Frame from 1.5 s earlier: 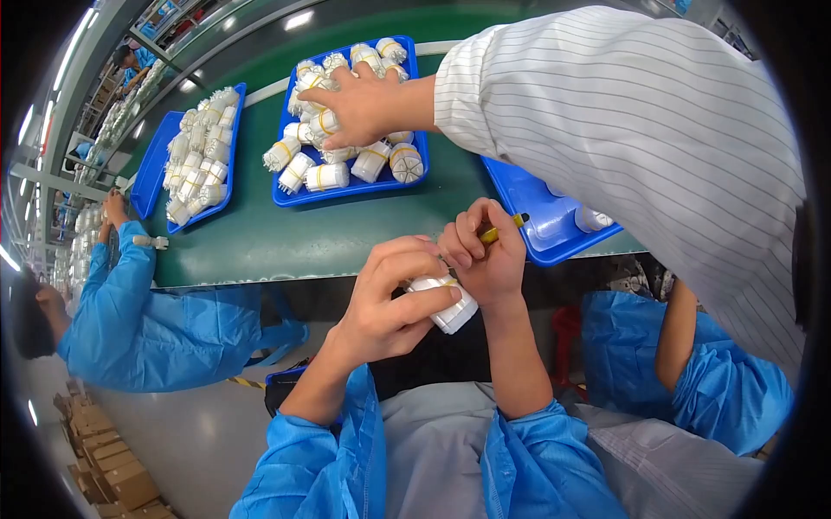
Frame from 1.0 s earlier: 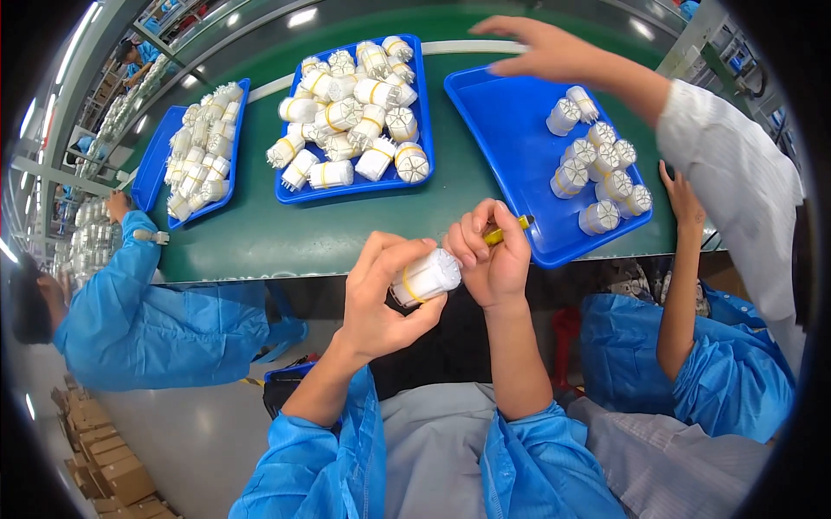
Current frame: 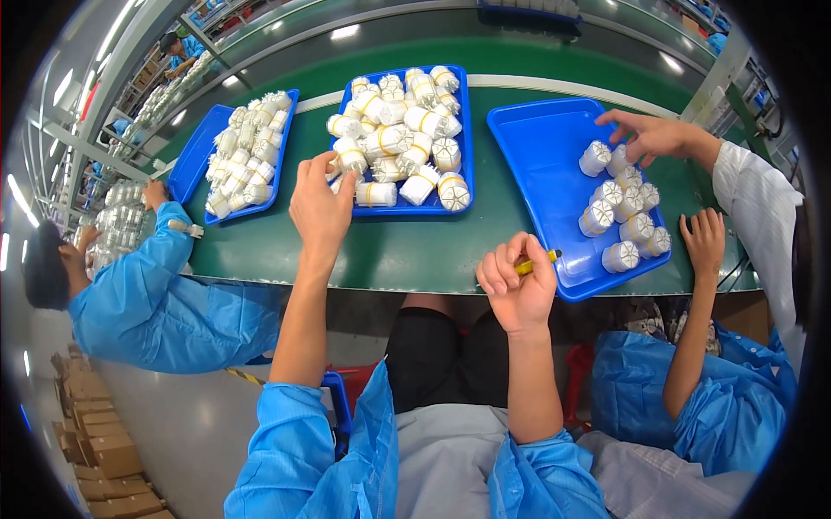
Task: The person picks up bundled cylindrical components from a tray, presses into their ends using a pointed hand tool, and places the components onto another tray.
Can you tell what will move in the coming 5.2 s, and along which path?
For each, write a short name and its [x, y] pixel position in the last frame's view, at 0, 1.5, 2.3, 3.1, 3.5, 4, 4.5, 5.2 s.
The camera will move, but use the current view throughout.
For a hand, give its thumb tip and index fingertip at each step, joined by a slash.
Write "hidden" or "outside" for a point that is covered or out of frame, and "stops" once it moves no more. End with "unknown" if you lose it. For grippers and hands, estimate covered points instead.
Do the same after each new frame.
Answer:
yellow pointed hand tool: [532, 263] [534, 260] [585, 304] [564, 279] [577, 300] [564, 317] [550, 272] [536, 271]
white banded cylindrical bundle: hidden [478, 222] [476, 296] [472, 302] [477, 303] [469, 306] [462, 298] [465, 318]
left hand: [351, 174]/[334, 158] [451, 231]/[481, 216] [497, 321]/[489, 288] [491, 323]/[484, 296] [494, 322]/[483, 287] [482, 319]/[472, 283] [445, 290]/[479, 274] [471, 348]/[459, 303]
right hand: [535, 234]/[519, 261] [532, 233]/[517, 252] [614, 279]/[569, 316] [569, 245]/[548, 294] [606, 272]/[569, 312] [585, 283]/[548, 324] [567, 239]/[546, 276] [545, 237]/[528, 273]

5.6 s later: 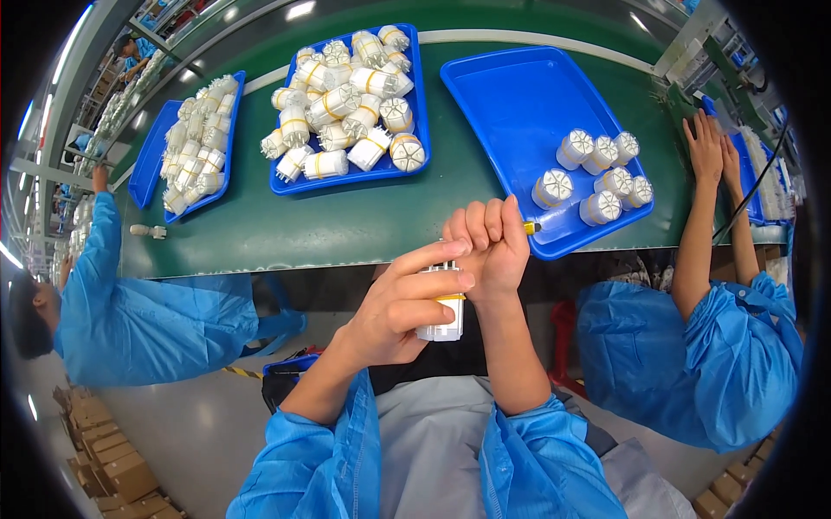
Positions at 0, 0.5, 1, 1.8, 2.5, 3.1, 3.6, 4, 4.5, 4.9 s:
yellow pointed hand tool: [512, 231] [509, 230] [507, 228] [504, 227] [505, 232] [559, 267] [549, 273] [537, 254] [541, 269] [533, 256]
white banded cylindrical bundle: [441, 305] [412, 246] [299, 100] [303, 94] stops
white banded cylindrical bundle: hidden hidden hidden [533, 173] [435, 216] [443, 261] [443, 271] [439, 267] stops
left hand: [460, 315]/[445, 309] [426, 262]/[406, 221] [306, 96]/[284, 82] [527, 188]/[527, 158] [427, 225]/[435, 198] [451, 281]/[455, 240] [461, 293]/[458, 254] [460, 282]/[451, 247] [460, 285]/[458, 253] [456, 280]/[453, 254]
right hand: [516, 194]/[499, 234] [517, 193]/[500, 234] [519, 193]/[501, 233] [507, 195]/[494, 226] [506, 198]/[484, 231] [585, 234]/[540, 275] [573, 238]/[532, 282] [555, 214]/[523, 263] [566, 232]/[527, 277] [545, 214]/[516, 263]

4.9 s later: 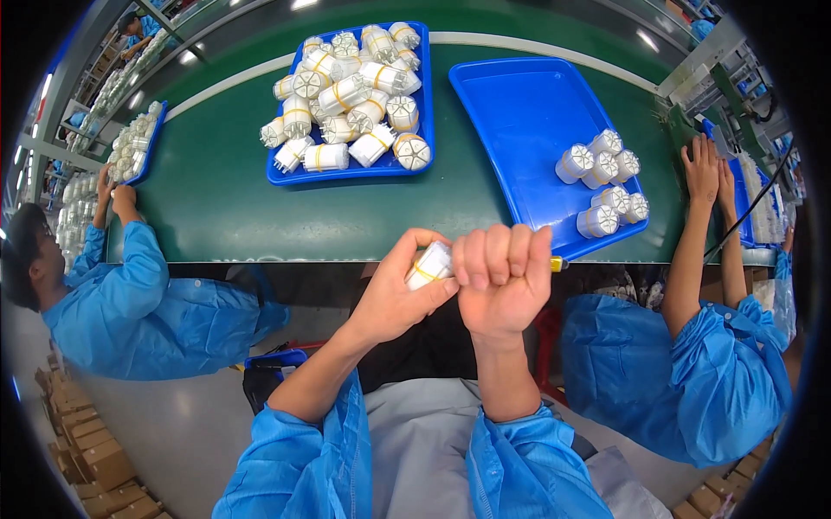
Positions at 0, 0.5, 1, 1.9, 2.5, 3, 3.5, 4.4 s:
yellow pointed hand tool: [532, 265] [535, 281] [523, 274] [504, 283] [508, 280] [501, 285] [497, 278] [502, 269]
white banded cylindrical bundle: [431, 266] [431, 271] [425, 272] [424, 273] [418, 267] [423, 279] [415, 274] [416, 264]
left hand: [452, 284]/[450, 258] [456, 289]/[453, 258] [444, 287]/[439, 259] [445, 289]/[439, 251] [441, 280]/[441, 252] [446, 299]/[443, 263] [437, 292]/[427, 258] [437, 281]/[439, 252]
right hand: [546, 224]/[515, 270] [560, 244]/[521, 287] [534, 239]/[504, 284] [564, 262]/[502, 287] [554, 253]/[511, 284] [533, 253]/[496, 288] [528, 244]/[495, 282] [538, 237]/[504, 271]

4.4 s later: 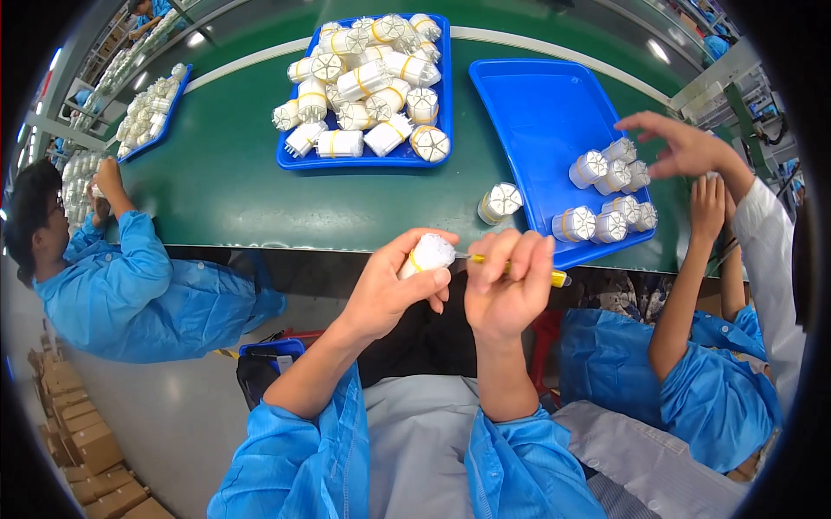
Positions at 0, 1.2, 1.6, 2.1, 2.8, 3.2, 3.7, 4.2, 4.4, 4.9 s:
yellow pointed hand tool: [515, 269] [508, 276] [505, 271] [504, 246] [501, 246] [502, 245] [502, 241] [491, 242] stops
white banded cylindrical bundle: [427, 258] [426, 266] [423, 267] [418, 268] [399, 271] [371, 280] [289, 186] [293, 35] [319, 18] [350, 22]
left hand: [448, 277]/[450, 248] [451, 285]/[450, 250] [446, 284]/[446, 247] [427, 285]/[448, 242] [426, 306]/[432, 246] [381, 284]/[389, 230] [310, 177]/[312, 139] [314, 40]/[303, 20] [337, 27]/[333, 4] [359, 32]/[368, 15]
right hand: [553, 238]/[518, 270] [536, 244]/[504, 280] [522, 235]/[492, 272] [535, 218]/[509, 247] [531, 217]/[506, 248] [531, 215]/[506, 245] [528, 211]/[504, 241] [496, 210]/[480, 242] [479, 210]/[466, 244] [471, 210]/[462, 246]

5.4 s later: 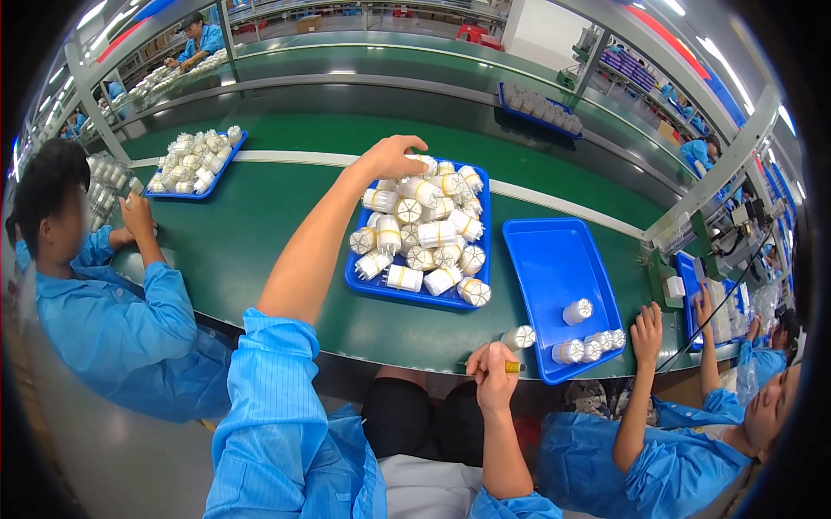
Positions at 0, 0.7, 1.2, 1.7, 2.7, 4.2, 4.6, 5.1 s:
yellow pointed hand tool: [505, 367] [505, 366] [497, 364] [498, 360] [603, 342] [606, 358] [627, 361] [629, 367]
white banded cylindrical bundle: [518, 339] [518, 339] [518, 339] [518, 339] [518, 339] [585, 349] [577, 362] [580, 370]
blue tray heaped with bundles: [421, 232] [421, 232] [423, 232] [415, 228] [374, 224] [442, 236] stops
left hand: [423, 171]/[423, 152] [390, 145]/[382, 132] [334, 257]/[334, 251] [328, 253]/[331, 257] [296, 263]/[298, 267] [593, 360]/[584, 338] [585, 368]/[579, 348] [588, 378]/[585, 361]
right hand: [498, 342]/[482, 367] [495, 342]/[481, 367] [486, 340]/[470, 364] [486, 338]/[470, 363] [599, 325]/[588, 345] [596, 347]/[591, 356] [642, 346]/[620, 366] [649, 355]/[624, 376]

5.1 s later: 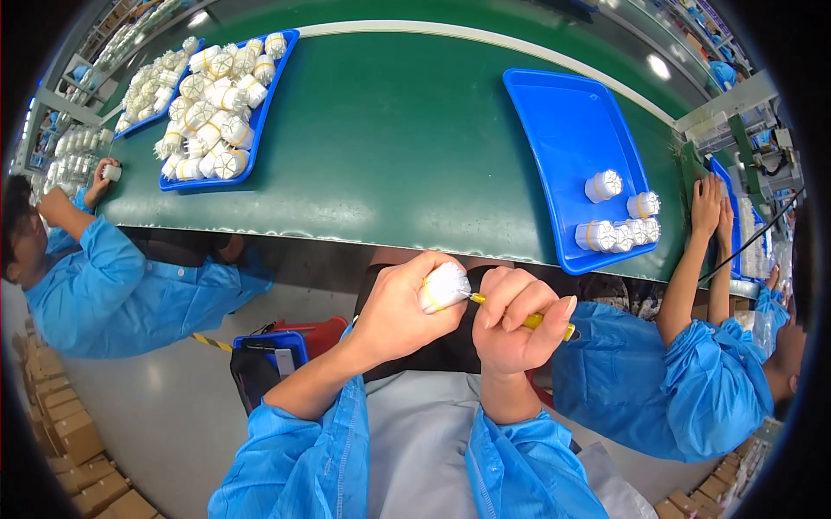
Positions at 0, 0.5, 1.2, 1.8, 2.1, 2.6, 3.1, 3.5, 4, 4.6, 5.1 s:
yellow pointed hand tool: [522, 315] [515, 302] [513, 308] [507, 283] [511, 313] [503, 310] [495, 304] [507, 291] [504, 306] [498, 287] [499, 303]
white banded cylindrical bundle: [443, 287] [444, 285] [437, 291] [433, 289] [429, 287] [432, 292] [425, 289] [430, 277] [427, 288] stops
left hand: [458, 305]/[458, 273] [452, 296]/[448, 268] [457, 310]/[460, 278] [451, 303]/[446, 276] [450, 304]/[447, 277] [448, 306]/[445, 280] [435, 299]/[432, 271] [447, 294]/[443, 269] [450, 305]/[449, 273] [442, 300]/[439, 272] [445, 302]/[441, 273]
right hand: [579, 304]/[509, 328] [558, 277]/[507, 310] [555, 285]/[507, 317] [521, 250]/[493, 295] [549, 291]/[502, 322] [537, 287]/[493, 320] [494, 268]/[474, 312] [535, 262]/[498, 303] [535, 279]/[493, 313] [509, 254]/[483, 296] [524, 274]/[487, 310]

